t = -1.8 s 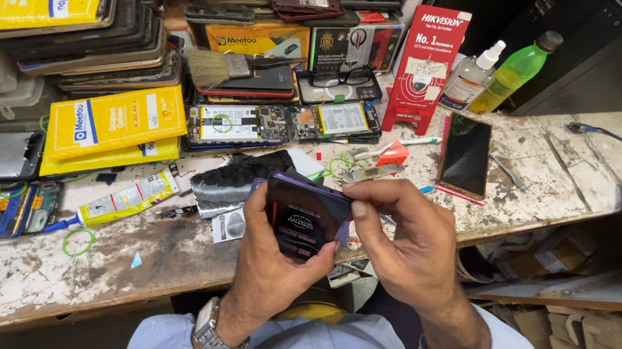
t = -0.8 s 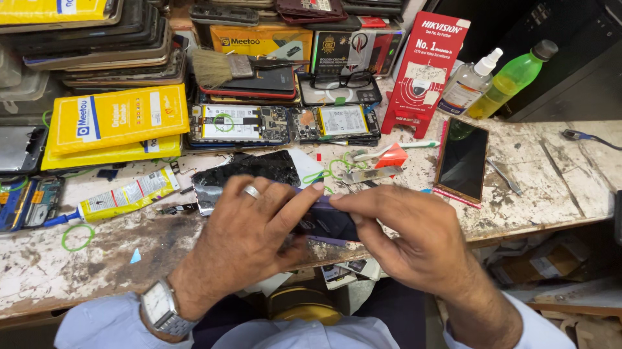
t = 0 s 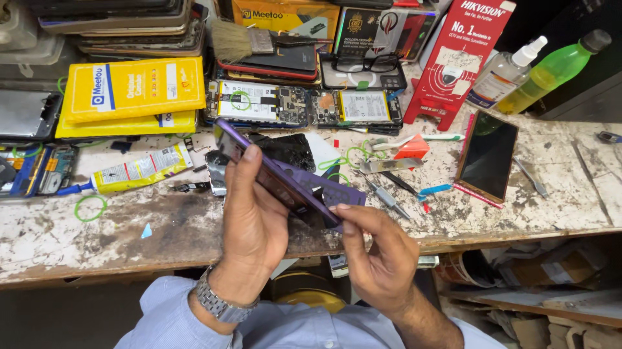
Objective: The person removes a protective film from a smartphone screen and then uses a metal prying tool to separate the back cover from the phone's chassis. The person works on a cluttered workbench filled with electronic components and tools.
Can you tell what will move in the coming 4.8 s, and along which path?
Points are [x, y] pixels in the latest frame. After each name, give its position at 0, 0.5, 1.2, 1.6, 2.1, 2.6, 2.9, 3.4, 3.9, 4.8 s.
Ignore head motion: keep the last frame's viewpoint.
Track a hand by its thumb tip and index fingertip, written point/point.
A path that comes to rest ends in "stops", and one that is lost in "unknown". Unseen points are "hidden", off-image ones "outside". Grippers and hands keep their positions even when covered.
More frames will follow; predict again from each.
smartphone body with screen and battery: [279, 179] [277, 183] [272, 182] [280, 187] [275, 181] [280, 177] [277, 176] [254, 201] [246, 209] [232, 215]
purple phone housing frame: [282, 174] [280, 177] [275, 178] [283, 182] [284, 175] [289, 168] [286, 168] [266, 196] [257, 200] [252, 203]
left hand: [251, 153]/[254, 153] [248, 162]/[253, 161] [289, 183]/[249, 150] [300, 190]/[259, 150] [316, 196]/[254, 142] [333, 206]/[262, 142] [323, 201]/[271, 141] [259, 201]/[245, 132] [239, 203]/[237, 139] [239, 210]/[232, 137]
right hand: [348, 222]/[345, 208] [348, 221]/[346, 208] [345, 227]/[349, 216] [342, 230]/[347, 214] [306, 194]/[310, 159] [309, 167]/[293, 127] [296, 168]/[280, 135] [300, 254]/[294, 203] [297, 245]/[289, 210] [287, 268]/[292, 215]

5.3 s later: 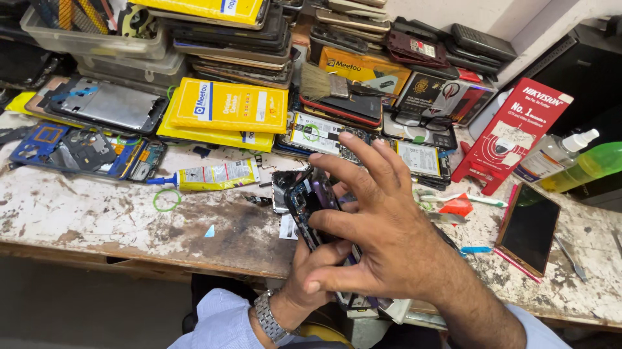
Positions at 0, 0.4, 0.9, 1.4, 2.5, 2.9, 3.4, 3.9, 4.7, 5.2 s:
smartphone body with screen and battery: [313, 228] [316, 238] [326, 238] [329, 240] [324, 239] [320, 237] [309, 232] [304, 220] [307, 204] [319, 205]
purple phone housing frame: [336, 228] [344, 239] [350, 244] [354, 244] [365, 224] [385, 221] [425, 217] [421, 228] [417, 231] [417, 231]
left hand: [345, 243]/[349, 199] [342, 249]/[354, 213] [343, 242]/[358, 209] [350, 241]/[361, 200] [302, 211]/[353, 201] [291, 210]/[341, 174] [273, 202]/[320, 174] [268, 191]/[316, 163] [276, 172]/[323, 154] [292, 172]/[347, 170]
right hand: [306, 293]/[319, 231] [316, 290]/[320, 233] [327, 304]/[330, 220] [335, 307]/[329, 223] [367, 224]/[361, 185] [398, 218]/[398, 177] [446, 209]/[452, 178] [437, 219]/[442, 201] [366, 279]/[364, 257] [347, 283]/[342, 263]

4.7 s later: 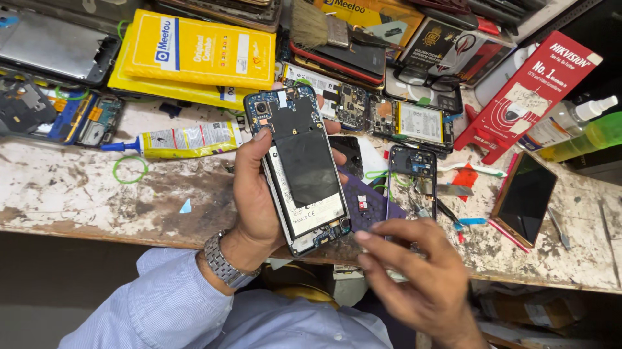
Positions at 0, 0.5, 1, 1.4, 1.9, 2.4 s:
smartphone body with screen and battery: [298, 170] [313, 171] [382, 119] [377, 108] [372, 109] [371, 111]
left hand: [260, 129]/[319, 108] [280, 130]/[347, 129] [375, 36]/[437, 66] [366, 25]/[430, 56] [361, 27]/[427, 59] [362, 33]/[427, 61]
right hand: [363, 254]/[365, 234] [340, 258]/[339, 239] [418, 114]/[451, 39] [390, 114]/[430, 17] [382, 112]/[418, 16] [382, 113]/[416, 22]

